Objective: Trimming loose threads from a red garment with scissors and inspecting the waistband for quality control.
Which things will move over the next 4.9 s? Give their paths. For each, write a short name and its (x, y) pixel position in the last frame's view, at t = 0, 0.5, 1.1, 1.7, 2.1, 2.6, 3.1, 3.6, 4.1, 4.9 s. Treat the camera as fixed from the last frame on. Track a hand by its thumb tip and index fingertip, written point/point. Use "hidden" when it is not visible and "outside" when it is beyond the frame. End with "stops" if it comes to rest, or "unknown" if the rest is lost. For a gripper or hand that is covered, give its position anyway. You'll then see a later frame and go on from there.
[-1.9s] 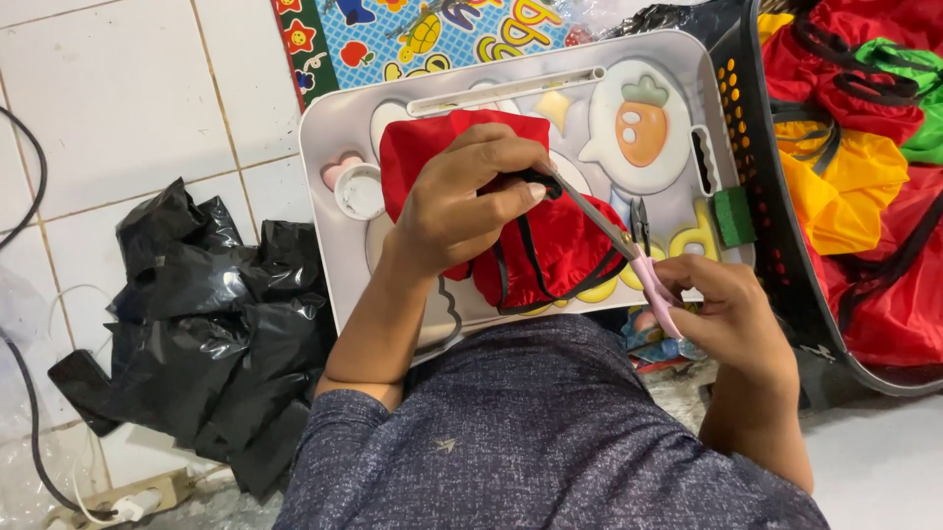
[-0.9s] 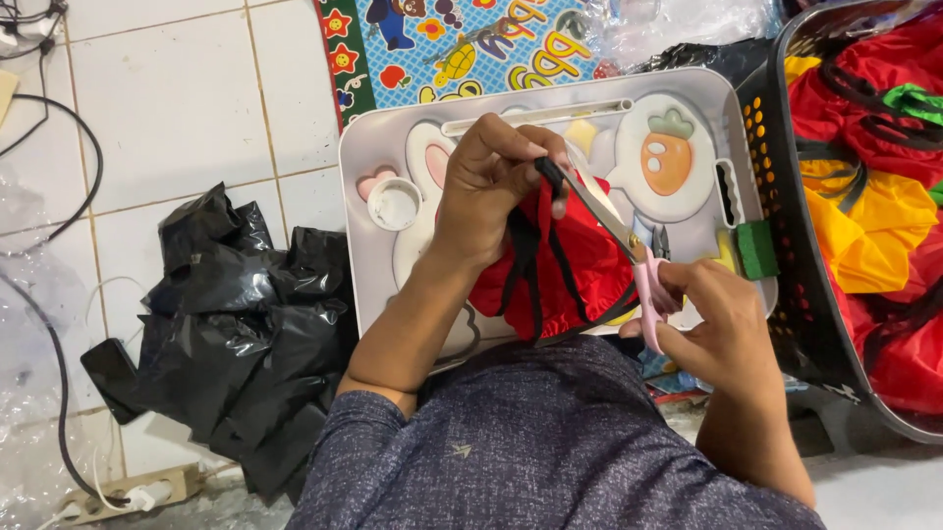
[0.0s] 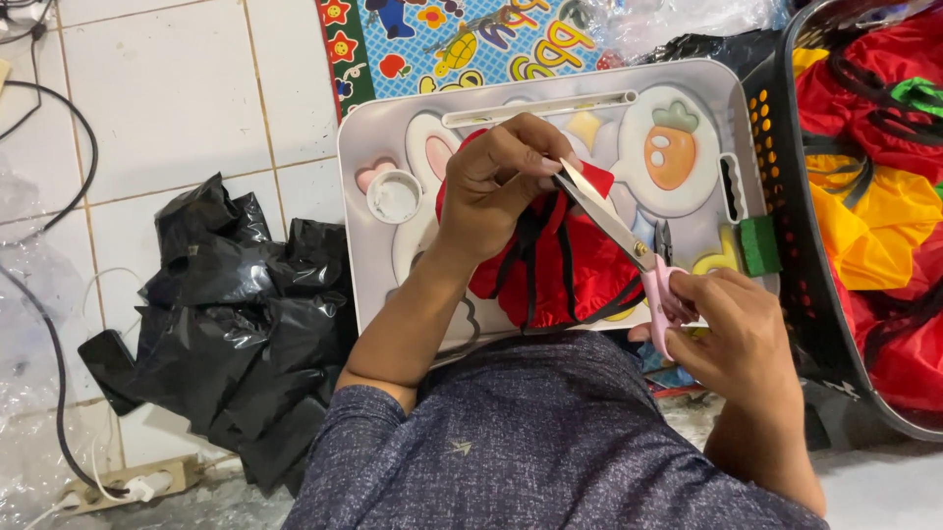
red garment with black trim: (542, 247) (548, 246) (587, 220) (578, 231) (562, 230) (565, 235) (585, 233) (584, 243) (583, 257) (576, 253)
pink-handled scissors: (641, 253) (653, 253) (791, 178) (722, 214) (716, 213) (709, 214) (750, 237) stops
left hand: (549, 171)/(551, 174) (550, 169)/(552, 175) (556, 161)/(560, 144) (585, 178)/(590, 154) (584, 173)/(600, 155) (584, 192)/(586, 176) (597, 187)/(592, 179) (608, 197)/(613, 180) (592, 204)/(598, 198) (582, 207)/(590, 202)
right hand: (637, 318)/(674, 297) (630, 341)/(673, 306) (745, 238)/(793, 241) (737, 284)/(742, 275) (734, 280)/(738, 261) (704, 232)/(717, 218) (634, 186)/(649, 176) (657, 199)/(657, 189) (628, 225)/(652, 205) (629, 194)/(626, 193)

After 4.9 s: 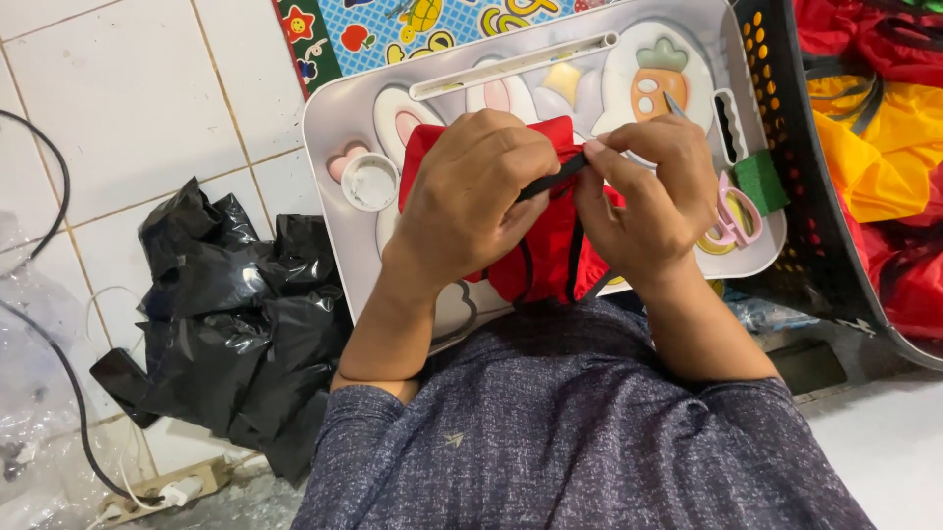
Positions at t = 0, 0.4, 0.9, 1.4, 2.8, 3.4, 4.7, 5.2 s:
red garment with black trim: (548, 224) (544, 217) (530, 212) (504, 152) (520, 170) (519, 172) (528, 166) (518, 179)
left hand: (548, 172)/(553, 166) (536, 160)/(553, 148) (496, 140)/(514, 175) (439, 122)/(438, 120) (490, 142)/(494, 148) (503, 155)/(511, 145) (476, 136)/(478, 127) (419, 135)/(437, 178)
right hand: (601, 150)/(596, 150) (625, 156)/(632, 156) (613, 157)/(601, 157) (541, 46)/(549, 52) (612, 123)/(607, 117) (591, 121)/(587, 115) (637, 134)/(631, 135) (647, 124)/(634, 132)

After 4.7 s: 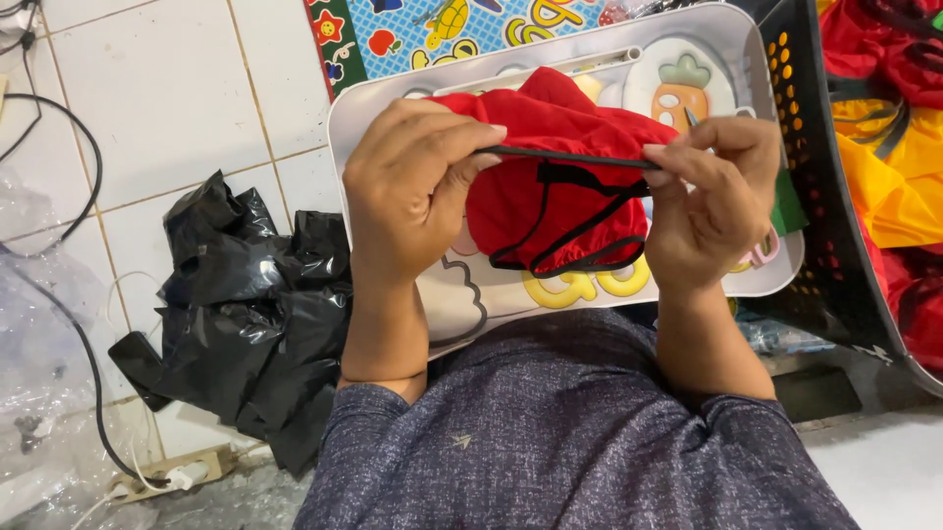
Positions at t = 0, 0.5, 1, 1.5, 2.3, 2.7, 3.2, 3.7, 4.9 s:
red garment with black trim: (548, 174) (538, 186) (549, 188) (550, 184) (545, 183) (543, 190) (539, 202) (547, 204) (538, 194)
left hand: (500, 142)/(502, 134) (444, 139)/(458, 182) (524, 172)/(528, 173) (505, 159)/(492, 185) (478, 161)/(482, 187) (483, 139)/(491, 161) (474, 136)/(486, 183) (513, 181)/(533, 180) (458, 152)/(446, 178)
right hand: (658, 147)/(652, 148) (668, 138)/(654, 145) (618, 145)/(624, 114) (624, 161)/(625, 173) (687, 163)/(661, 151) (655, 147)/(641, 158) (662, 147)/(643, 151) (616, 160)/(616, 126) (694, 158)/(669, 162)

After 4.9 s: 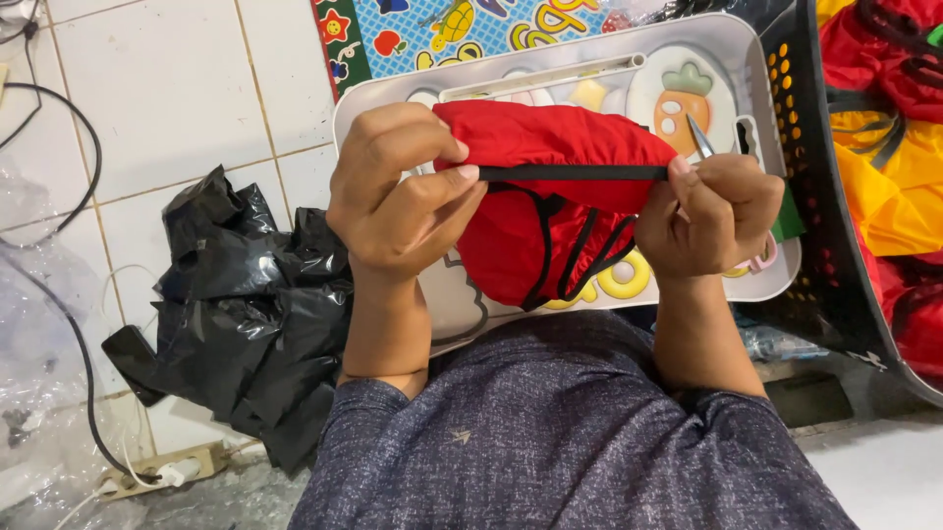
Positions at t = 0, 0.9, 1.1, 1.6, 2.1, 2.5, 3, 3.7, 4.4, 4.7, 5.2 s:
red garment with black trim: (548, 194) (543, 208) (542, 207) (544, 203) (549, 206) (545, 181) (552, 188) (557, 202) (550, 221) (550, 220) (545, 232)
left hand: (474, 149)/(462, 174) (479, 143)/(480, 184) (483, 145)/(486, 184) (516, 141)/(528, 138) (541, 174)/(545, 170) (505, 139)/(498, 157) (496, 153)/(492, 166) (544, 154)/(567, 144) (530, 149)/(535, 164) (543, 176)/(550, 164) (571, 165)/(595, 158)
right hand: (700, 164)/(677, 167) (673, 155)/(667, 149) (669, 154)/(663, 151) (672, 153)/(673, 174) (596, 191)/(629, 172) (690, 171)/(669, 179) (714, 193)/(688, 202) (638, 171)/(646, 160) (648, 171)/(637, 184) (650, 174)/(638, 187) (597, 157)/(599, 155)

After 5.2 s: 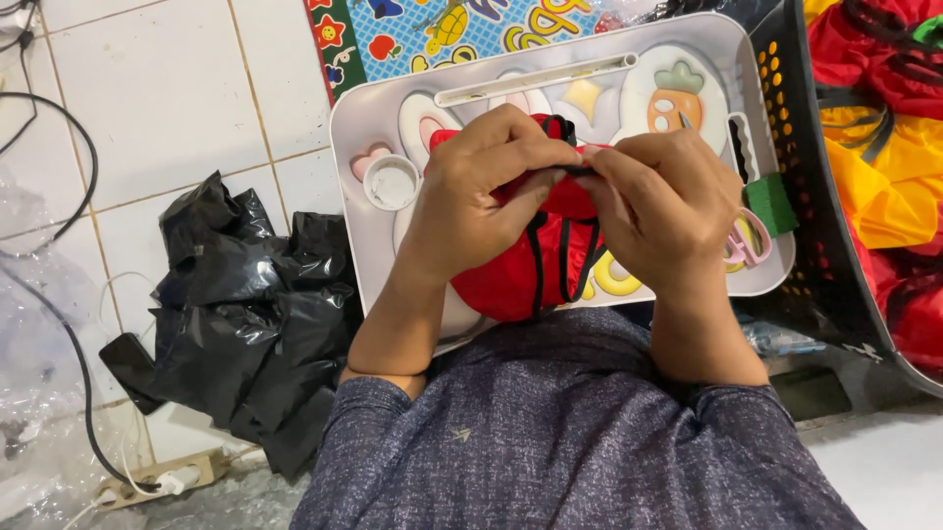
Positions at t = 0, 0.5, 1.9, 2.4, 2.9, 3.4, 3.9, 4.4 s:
red garment with black trim: (538, 228) (540, 161) (538, 202) (541, 206) (553, 179) (546, 163) (555, 158) (552, 184)
left hand: (562, 162)/(585, 154) (493, 118)/(494, 136) (509, 146)/(514, 181) (550, 157)/(564, 159) (541, 162)/(538, 179) (487, 164)/(495, 188) (542, 174)/(547, 171) (541, 165)/(534, 190)
right hand: (587, 153)/(589, 151) (701, 179)/(693, 179) (662, 143)/(647, 166) (637, 147)/(639, 142) (646, 173)/(638, 184) (719, 178)/(707, 193) (707, 154)/(713, 164) (674, 161)/(670, 168)

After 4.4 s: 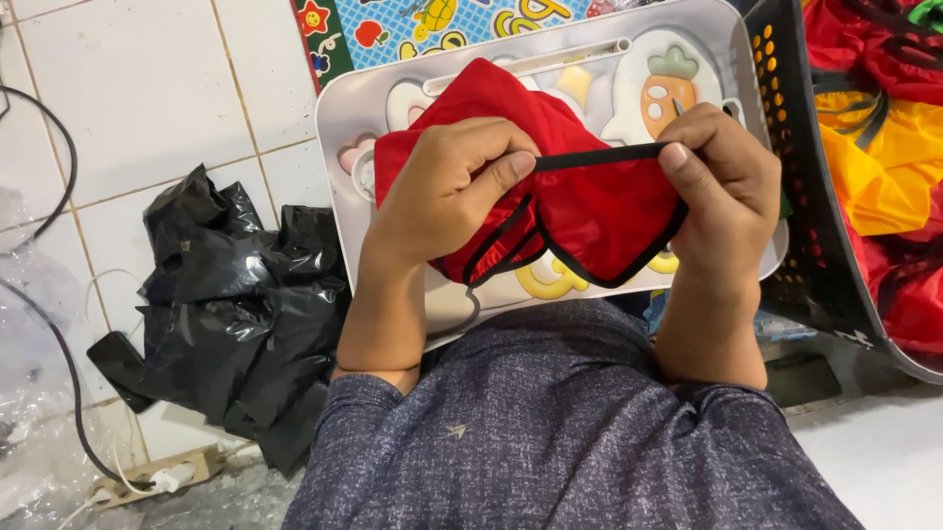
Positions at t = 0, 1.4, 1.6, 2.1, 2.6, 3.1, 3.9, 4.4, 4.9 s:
red garment with black trim: (545, 174) (575, 135) (562, 120) (558, 114) (566, 118) (572, 125) (553, 190) (554, 200) (554, 199)
left hand: (534, 155)/(527, 181) (549, 169)/(555, 158) (544, 140)/(542, 159) (568, 175)/(582, 132) (578, 179)/(623, 200) (588, 183)/(592, 184) (548, 196)/(555, 150) (556, 182)/(559, 137) (534, 162)/(542, 148)
right hand: (670, 149)/(666, 157) (646, 156)/(649, 160) (654, 151)/(662, 154) (639, 164)/(652, 176) (658, 159)/(648, 172) (647, 158)/(652, 175) (605, 155)/(614, 176) (600, 160)/(606, 172) (619, 155)/(618, 156)

